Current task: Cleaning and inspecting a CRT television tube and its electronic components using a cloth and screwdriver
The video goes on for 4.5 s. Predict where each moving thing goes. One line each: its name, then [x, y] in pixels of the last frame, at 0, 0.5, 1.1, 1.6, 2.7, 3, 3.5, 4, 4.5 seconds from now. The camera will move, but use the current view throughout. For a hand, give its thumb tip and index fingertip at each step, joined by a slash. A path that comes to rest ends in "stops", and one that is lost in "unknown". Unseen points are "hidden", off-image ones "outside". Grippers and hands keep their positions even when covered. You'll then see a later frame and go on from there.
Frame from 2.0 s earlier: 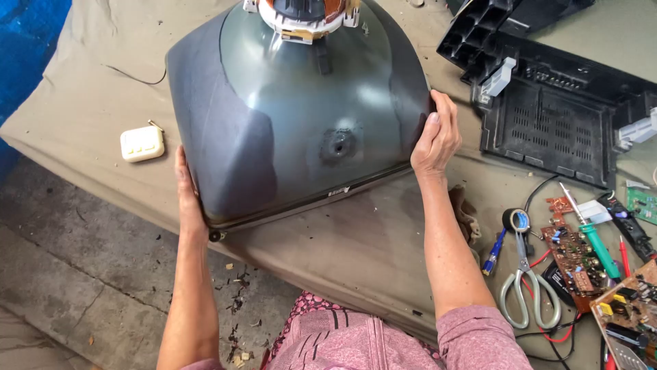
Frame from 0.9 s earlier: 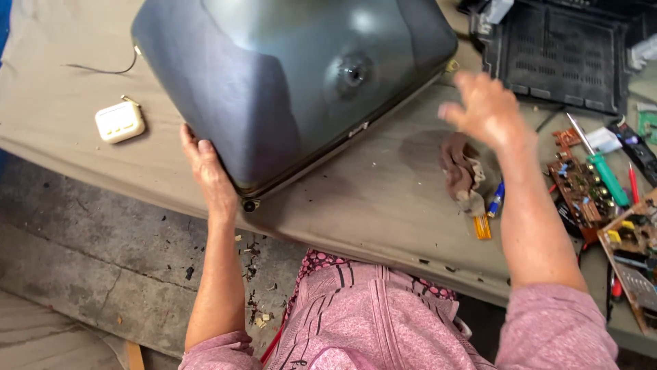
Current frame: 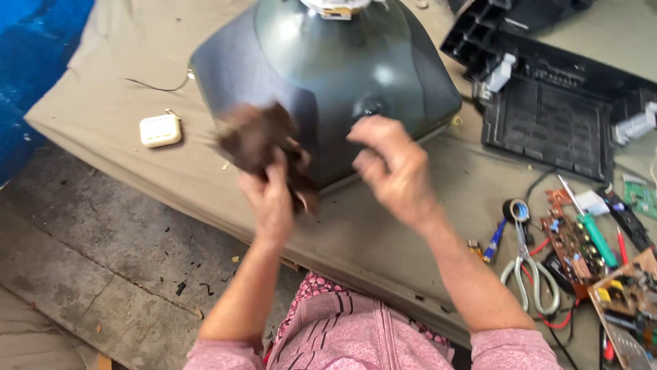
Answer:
brown cleaning cloth: [265, 149] [241, 13] outside [210, 20] [215, 105] [235, 82] [260, 74] [347, 111] [353, 83]
left hand: [283, 148]/[289, 142] [228, 38]/[239, 9] outside [207, 32]/[214, 33] [207, 107]/[204, 92] [223, 99]/[222, 59] [260, 75]/[252, 52] [335, 141]/[312, 89] [306, 84]/[298, 48]
right hand: [355, 154]/[349, 135] [397, 63]/[398, 40] [393, 60]/[394, 36] [392, 59]/[395, 35] [395, 67]/[397, 40] [412, 84]/[420, 59] [414, 104]/[420, 82] [334, 146]/[347, 96] [369, 83]/[371, 52]

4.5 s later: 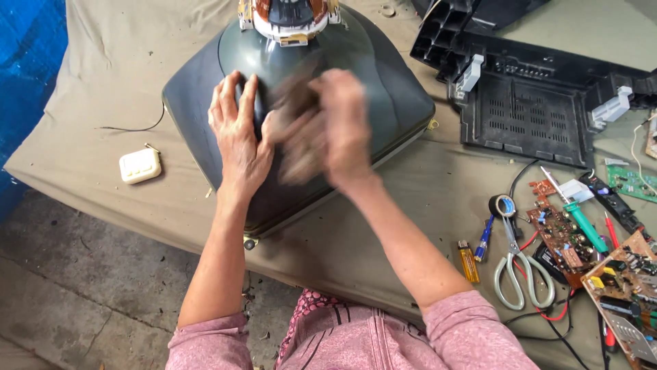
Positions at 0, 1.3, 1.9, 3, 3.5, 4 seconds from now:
brown cleaning cloth: [298, 123] [328, 34] [369, 48] [343, 210] [233, 196] [337, 197]
left hand: [268, 114]/[255, 80] [215, 105]/[229, 85] [222, 104]/[234, 85] [331, 230]/[338, 208] [251, 214]/[232, 205] [339, 211]/[345, 203]
right hand: [329, 108]/[327, 78] [339, 51]/[339, 21] [384, 68]/[381, 33] [336, 225]/[333, 225] [343, 215]/[336, 203] [369, 216]/[361, 203]

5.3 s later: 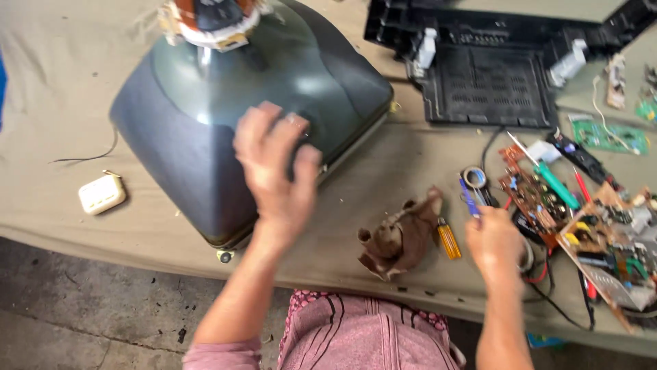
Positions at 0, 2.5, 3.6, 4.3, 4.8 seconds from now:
blue screwdriver: [470, 200] outside hidden outside outside
copper and white deflection yoke: [214, 14] outside outside [205, 1] [207, 1]
left hand: [313, 148]/[304, 124] outside outside outside outside
right hand: [477, 221]/[482, 214] outside outside outside outside

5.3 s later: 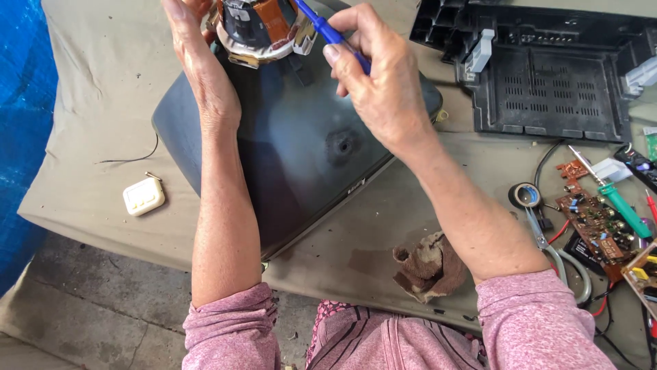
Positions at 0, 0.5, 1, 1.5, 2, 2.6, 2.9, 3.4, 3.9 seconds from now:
blue screwdriver: [331, 34] [347, 15] [338, 38] [361, 11] [423, 11] [419, 1] outside [417, 2] [340, 15]
left hand: [171, 14]/outside [172, 19]/outside [174, 16]/[208, 8] [172, 18]/[204, 2] [178, 13]/outside [171, 14]/outside [171, 12]/outside [175, 13]/outside [174, 12]/outside
right hand: [328, 48]/[328, 38] [354, 26]/[348, 22] [352, 56]/[345, 47] [366, 16]/[367, 25] [381, 7]/[386, 25] [375, 3]/[384, 23] outside/[382, 19] [374, 3]/[379, 23] [351, 22]/[345, 25]

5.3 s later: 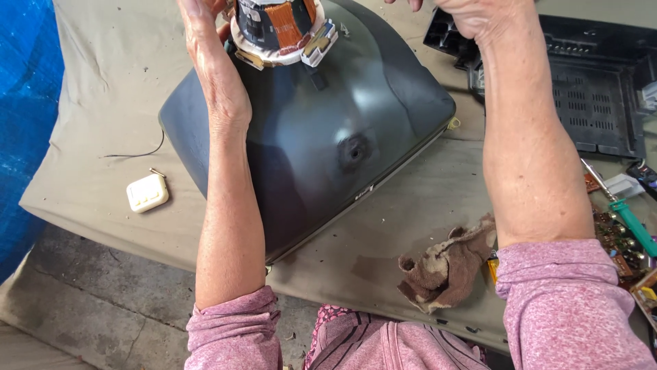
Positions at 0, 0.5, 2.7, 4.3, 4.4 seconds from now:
right hand: outside/[388, 6] [352, 15]/[359, 35] outside unknown

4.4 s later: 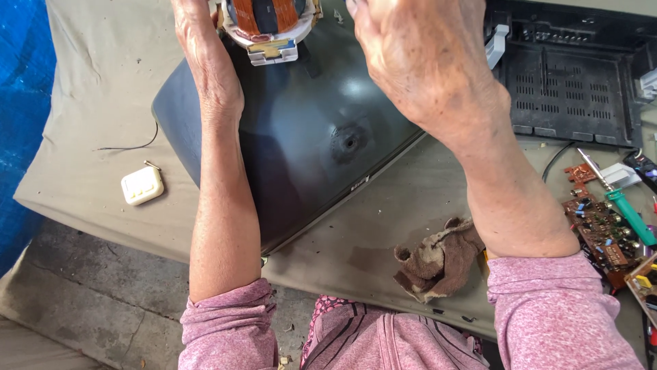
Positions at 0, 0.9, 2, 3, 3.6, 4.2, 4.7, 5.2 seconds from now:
blue screwdriver: hidden [434, 7] hidden outside hidden hidden hidden hidden
copper and white deflection yoke: [269, 18] [269, 22] [273, 20] [286, 8] [275, 14] [278, 12] stops
left hand: outside outside outside/[218, 11] outside outside outside outside outside
right hand: [356, 2]/[374, 28] [404, 2]/[404, 26] outside/[416, 6] outside outside unknown

